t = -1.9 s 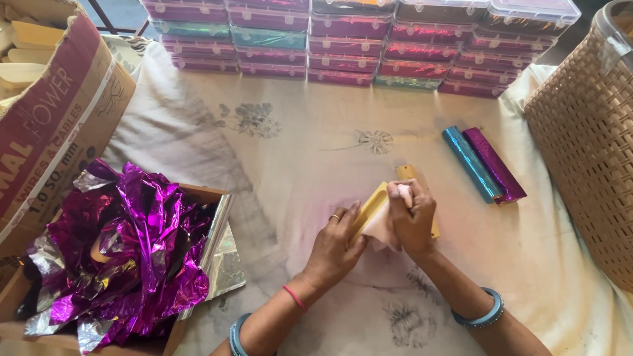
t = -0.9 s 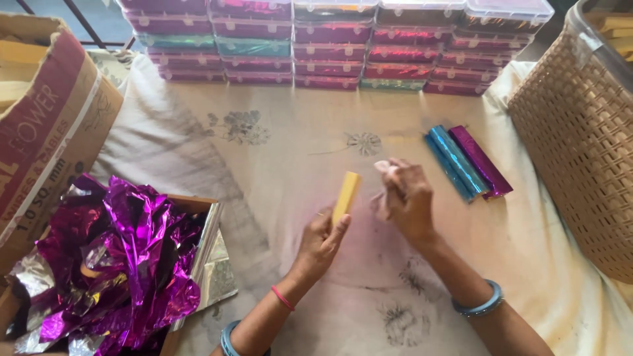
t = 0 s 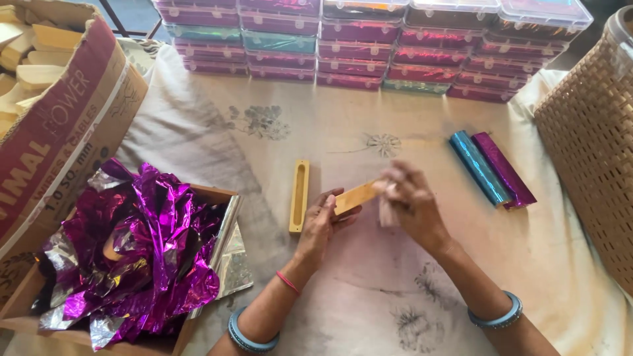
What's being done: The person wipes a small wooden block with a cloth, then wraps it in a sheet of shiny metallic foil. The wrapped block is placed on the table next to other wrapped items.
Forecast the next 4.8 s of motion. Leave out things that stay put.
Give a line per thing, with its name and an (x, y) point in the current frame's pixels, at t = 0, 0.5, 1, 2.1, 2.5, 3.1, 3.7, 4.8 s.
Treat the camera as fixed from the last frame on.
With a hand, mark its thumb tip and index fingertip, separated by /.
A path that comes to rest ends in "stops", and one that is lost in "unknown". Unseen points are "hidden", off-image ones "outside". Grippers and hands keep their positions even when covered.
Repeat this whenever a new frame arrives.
grooved wooden block: (356, 198) (369, 200) (383, 198) (370, 209) (372, 211) (362, 199) stops
pale pink cloth: (387, 201) (343, 214) (362, 222) (386, 206) (389, 208) (376, 204) (388, 212) (389, 213)
left hand: (331, 197)/(345, 192) (332, 203)/(352, 204) (339, 203)/(351, 198) (354, 221)/(360, 209) (372, 233)/(362, 208) (341, 204)/(350, 224) (349, 209)/(356, 218) (347, 209)/(354, 224)
right hand: (386, 205)/(377, 181) (349, 232)/(338, 205) (365, 216)/(361, 198) (387, 198)/(383, 183) (389, 193)/(390, 172) (380, 210)/(374, 195) (394, 203)/(386, 185) (391, 211)/(379, 198)

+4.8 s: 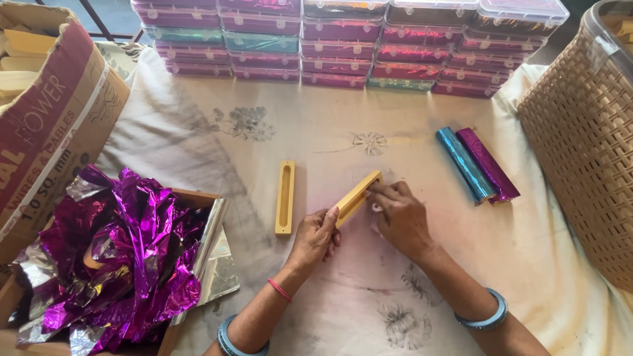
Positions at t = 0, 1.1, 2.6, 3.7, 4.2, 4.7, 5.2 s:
grooved wooden block: (355, 198) (351, 208) (359, 210) (330, 201) (346, 213) (343, 212) (328, 206)
pale pink cloth: (378, 212) (370, 210) (390, 204) (367, 221) (379, 205) (365, 222) (357, 241)
left hand: (336, 209)/(344, 224) (338, 214)/(339, 221) (348, 225)/(344, 211) (327, 204)/(327, 198) (342, 219)/(338, 205) (344, 223)/(343, 210) (324, 202)/(324, 202)
right hand: (380, 210)/(368, 197) (373, 209)/(363, 189) (391, 183)/(393, 173) (366, 215)/(363, 188) (375, 213)/(381, 196) (366, 225)/(367, 211) (354, 230)/(358, 204)

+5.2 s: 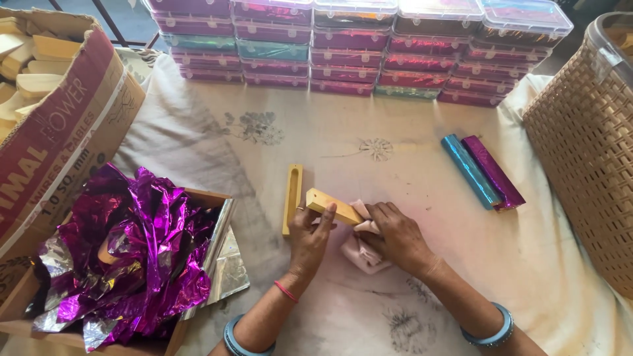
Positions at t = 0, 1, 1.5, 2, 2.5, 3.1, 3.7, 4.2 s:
grooved wooden block: (336, 209) (363, 216) (363, 219) (372, 215) (373, 211) (365, 211) (361, 206) (356, 204)
pale pink cloth: (364, 244) (402, 206) (388, 235) (367, 241) (365, 241) (393, 222) (372, 223) (386, 220)
left hand: (332, 205)/(332, 205) (346, 218)/(346, 211) (356, 233)/(348, 211) (350, 236)/(352, 212) (349, 236)/(353, 212) (357, 227)/(345, 210) (357, 231)/(347, 206) (340, 212)/(342, 218)
right hand: (361, 233)/(365, 207) (414, 182)/(413, 187) (388, 214)/(388, 207) (369, 234)/(361, 222) (365, 237)/(359, 226) (401, 203)/(400, 185) (370, 225)/(369, 200) (388, 207)/(389, 188)

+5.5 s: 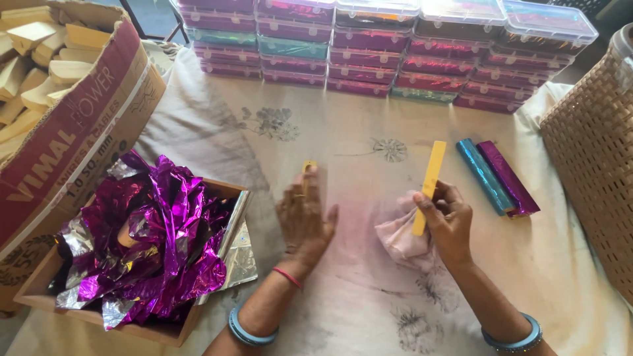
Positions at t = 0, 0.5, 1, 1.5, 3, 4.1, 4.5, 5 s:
grooved wooden block: (309, 190) (353, 214) (346, 213) (351, 216) (358, 208) (392, 187) stops
grooved wooden block: (429, 187) (379, 195) (350, 188) (370, 205) (360, 200) (394, 180) stops
pale pink cloth: (405, 233) (405, 233) (405, 233) (405, 233) (405, 233) (524, 276) (538, 275) (554, 274)
left hand: (335, 208)/(314, 170) (337, 223)/(328, 174) (333, 219)/(320, 173) (333, 219)/(319, 165) (335, 218)/(319, 166) (330, 222)/(328, 192) (346, 241)/(346, 219) (235, 225)/(229, 190)
right hand: (419, 196)/(424, 183) (387, 211)/(394, 186) (357, 206)/(364, 188) (384, 222)/(387, 199) (372, 218)/(369, 189) (512, 279)/(516, 255) (447, 241)/(447, 216) (315, 252)/(307, 237)

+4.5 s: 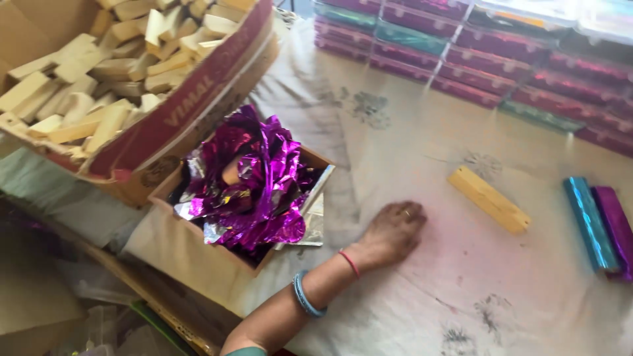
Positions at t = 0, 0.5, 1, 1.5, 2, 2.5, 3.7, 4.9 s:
left hand: (415, 237)/(420, 216) (331, 189)/(335, 155) (272, 185)/(269, 153) (289, 204)/(283, 175) (311, 206)/(290, 172) (235, 170)/(229, 156) (274, 210)/(263, 177) (253, 196)/(250, 171)
right hand: (533, 273)/(541, 246) (384, 238)/(379, 222) (316, 260)/(314, 227) (328, 252)/(320, 228) (322, 198)/(318, 185) (310, 194)/(303, 182) (289, 186)/(288, 180) (298, 190)/(290, 166)

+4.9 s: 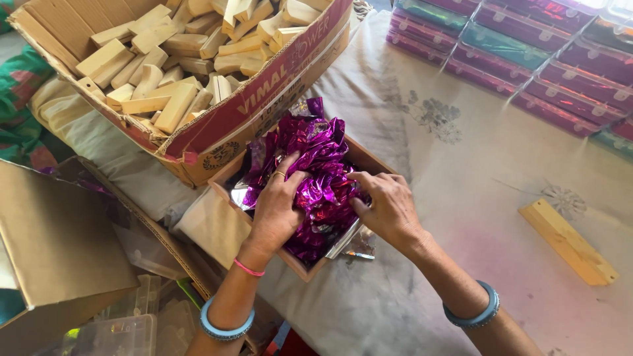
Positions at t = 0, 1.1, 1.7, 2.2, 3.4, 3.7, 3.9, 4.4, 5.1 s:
pink and silver foil scrap: hidden (333, 206) (332, 206) (393, 174) (279, 277) (241, 280) (184, 302) hidden hidden
left hand: (305, 202)/(306, 174) (302, 181)/(298, 167) (301, 184)/(300, 169) (295, 199)/(307, 175) (301, 190)/(300, 166) (297, 184)/(297, 164) (299, 183)/(297, 164) (293, 184)/(295, 164) (303, 190)/(299, 169)
right hand: (353, 204)/(349, 177) (342, 239)/(343, 225) (340, 209)/(338, 196) (403, 164)/(401, 165) (302, 283)/(277, 276) (343, 195)/(335, 180) (340, 180)/(336, 162) (356, 175)/(357, 167) (348, 204)/(343, 180)

